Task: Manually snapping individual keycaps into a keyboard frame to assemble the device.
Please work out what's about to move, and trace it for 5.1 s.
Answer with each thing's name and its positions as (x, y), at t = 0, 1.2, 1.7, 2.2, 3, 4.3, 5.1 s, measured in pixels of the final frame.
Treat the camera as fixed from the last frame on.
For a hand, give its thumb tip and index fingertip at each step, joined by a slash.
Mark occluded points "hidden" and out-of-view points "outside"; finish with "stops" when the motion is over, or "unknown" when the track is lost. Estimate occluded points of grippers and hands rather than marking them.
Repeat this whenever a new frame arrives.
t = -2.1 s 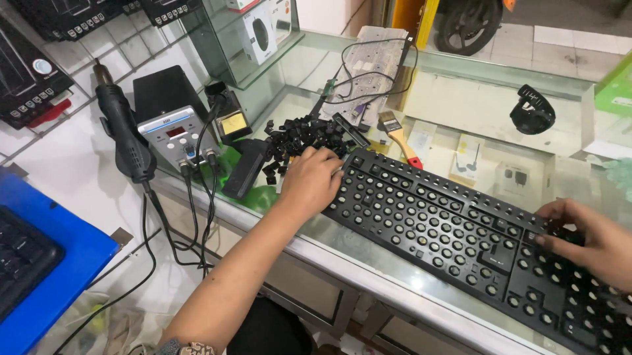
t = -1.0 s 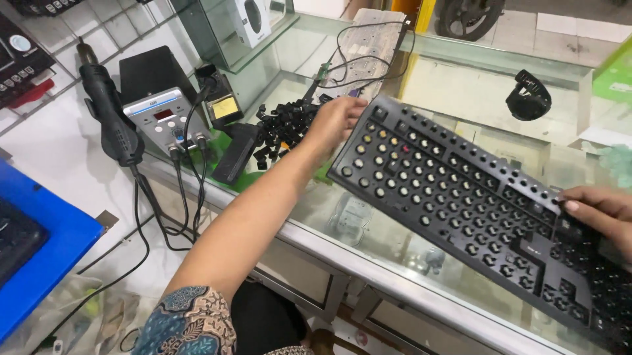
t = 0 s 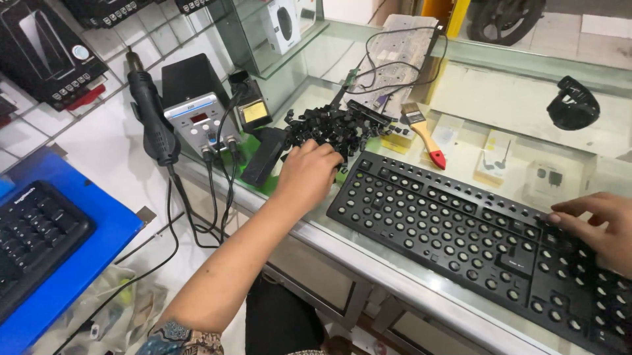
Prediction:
black keycap: hidden (496, 231) (520, 218) (534, 203) (525, 206) (580, 310) (573, 309)
left hand: (335, 170)/(342, 161) (490, 225)/(494, 221) (505, 219)/(516, 209) (528, 198)/(548, 180) (522, 213)/(517, 196) (509, 229)/(514, 227) (512, 232)/(512, 232)
right hand: (553, 218)/(555, 210) (516, 263)/(521, 222) (538, 231)/(546, 213) (541, 215)/(561, 189) (537, 210)/(536, 199) (579, 313)/(581, 304) (578, 312)/(582, 307)

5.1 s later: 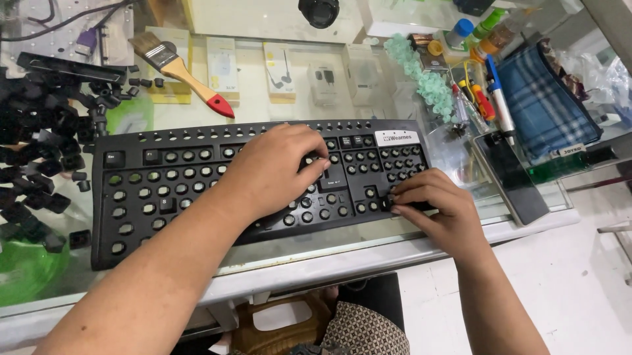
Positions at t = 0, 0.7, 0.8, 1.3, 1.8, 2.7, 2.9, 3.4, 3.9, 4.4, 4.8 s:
black keyboard frame: (283, 185) (283, 185) (283, 185) (283, 185) (283, 185) (308, 167) (315, 165) (330, 163) (320, 181) (314, 189) (314, 189)
black keycap: (387, 202) (387, 202) (388, 203) (402, 208) stops
left hand: (323, 162)/(323, 161) (323, 162)/(323, 160) (323, 165)/(322, 162) (313, 128)/(305, 136) (329, 149)/(318, 153) (385, 195)/(383, 198) (385, 197)/(386, 196) (387, 199)/(403, 196) (279, 165)/(294, 146) (73, 93)/(72, 81) (58, 57)/(68, 59)
right hand: (392, 205)/(394, 202) (388, 204)/(386, 204) (388, 203)/(387, 205) (439, 151)/(431, 144) (380, 111)/(377, 110) (388, 103)/(399, 109) (392, 103)/(406, 108) (385, 103)/(397, 111) (374, 131)/(376, 119) (375, 125)/(376, 111) (376, 121)/(376, 112)

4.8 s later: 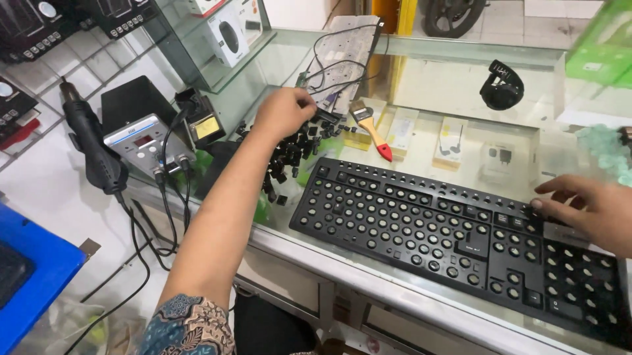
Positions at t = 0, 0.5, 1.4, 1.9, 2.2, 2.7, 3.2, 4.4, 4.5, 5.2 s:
black keycap: (312, 106) (409, 173) (528, 181) (629, 232) (613, 315) (580, 294) (577, 292) (558, 287) stops
left hand: (314, 109)/(317, 111) (403, 171)/(408, 166) (432, 186)/(434, 175) (406, 198)/(420, 181) (402, 194)/(419, 184) (405, 195)/(423, 176) stops
right hand: (534, 203)/(540, 196) (484, 205)/(479, 188) (532, 191)/(531, 172) (619, 245)/outside (610, 326)/(623, 305) (578, 301)/(580, 281) (576, 300)/(577, 282) (564, 293)/(566, 285) stops

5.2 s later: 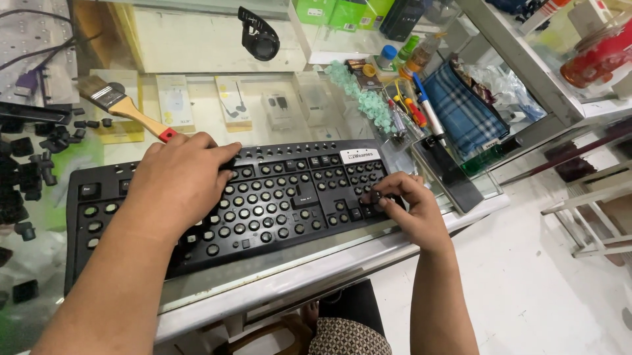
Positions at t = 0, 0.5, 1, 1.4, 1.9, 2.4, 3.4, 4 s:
black keycap: (375, 196) (398, 193) (384, 186) (381, 180) (381, 180) (378, 182) hidden hidden
left hand: (230, 174)/(237, 148) (227, 176)/(238, 154) (227, 176)/(239, 152) (227, 175)/(239, 154) (227, 177)/(238, 154) (226, 177)/(239, 154) outside/(48, 132) (74, 115)/(84, 112)
right hand: (379, 199)/(376, 191) (400, 197)/(399, 186) (386, 191)/(385, 180) (389, 185)/(386, 174) (385, 184)/(381, 174) (382, 185)/(378, 178) (352, 96)/(346, 90) (346, 113)/(338, 107)

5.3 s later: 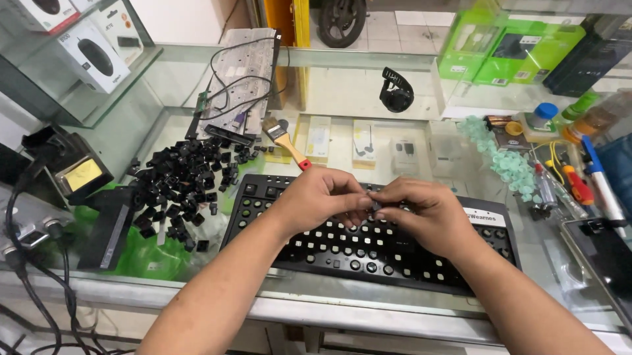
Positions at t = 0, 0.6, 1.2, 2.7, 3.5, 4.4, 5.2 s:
black keycap: (374, 207) (377, 194) (376, 193) (400, 154) stops
black keycap: hidden hidden hidden hidden (261, 140) (383, 187) (376, 263)
left hand: (370, 204)/(367, 206) (366, 198)/(371, 191) (364, 196)/(370, 192) (337, 176)/(345, 172) (256, 141)/(263, 142) (392, 197)/(387, 176) (373, 271)/(376, 256)
right hand: (375, 212)/(375, 201) (380, 200)/(373, 173) (380, 199)/(372, 183) (425, 154)/(429, 144) (425, 165)/(420, 150) (381, 191)/(387, 180) (414, 178)/(409, 169)

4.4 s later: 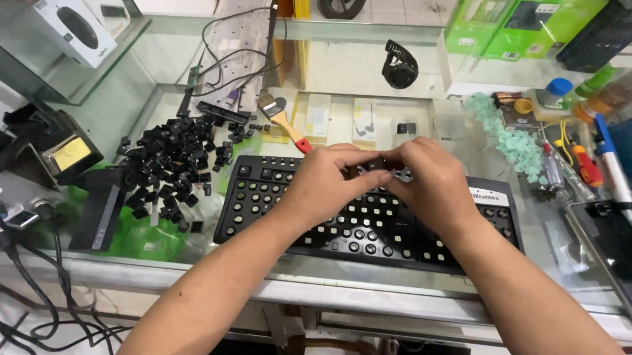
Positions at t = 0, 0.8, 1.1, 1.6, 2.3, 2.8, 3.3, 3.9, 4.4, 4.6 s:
black keycap: (383, 166) (373, 243) (371, 246) (353, 255) (224, 237) (231, 235) (232, 234) (235, 234) (234, 235) (229, 234)
left hand: (392, 176)/(387, 153) (370, 252)/(374, 237) (368, 253)/(369, 239) (350, 261)/(351, 256) (221, 240)/(218, 233) (221, 239)/(226, 235) (221, 243)/(228, 242) (221, 243)/(232, 239) (225, 248)/(233, 240) (227, 249)/(228, 223)
right hand: (381, 169)/(387, 158) (416, 155)/(411, 147) (395, 175)/(394, 164) (383, 191)/(380, 170) (387, 199)/(375, 171) stops

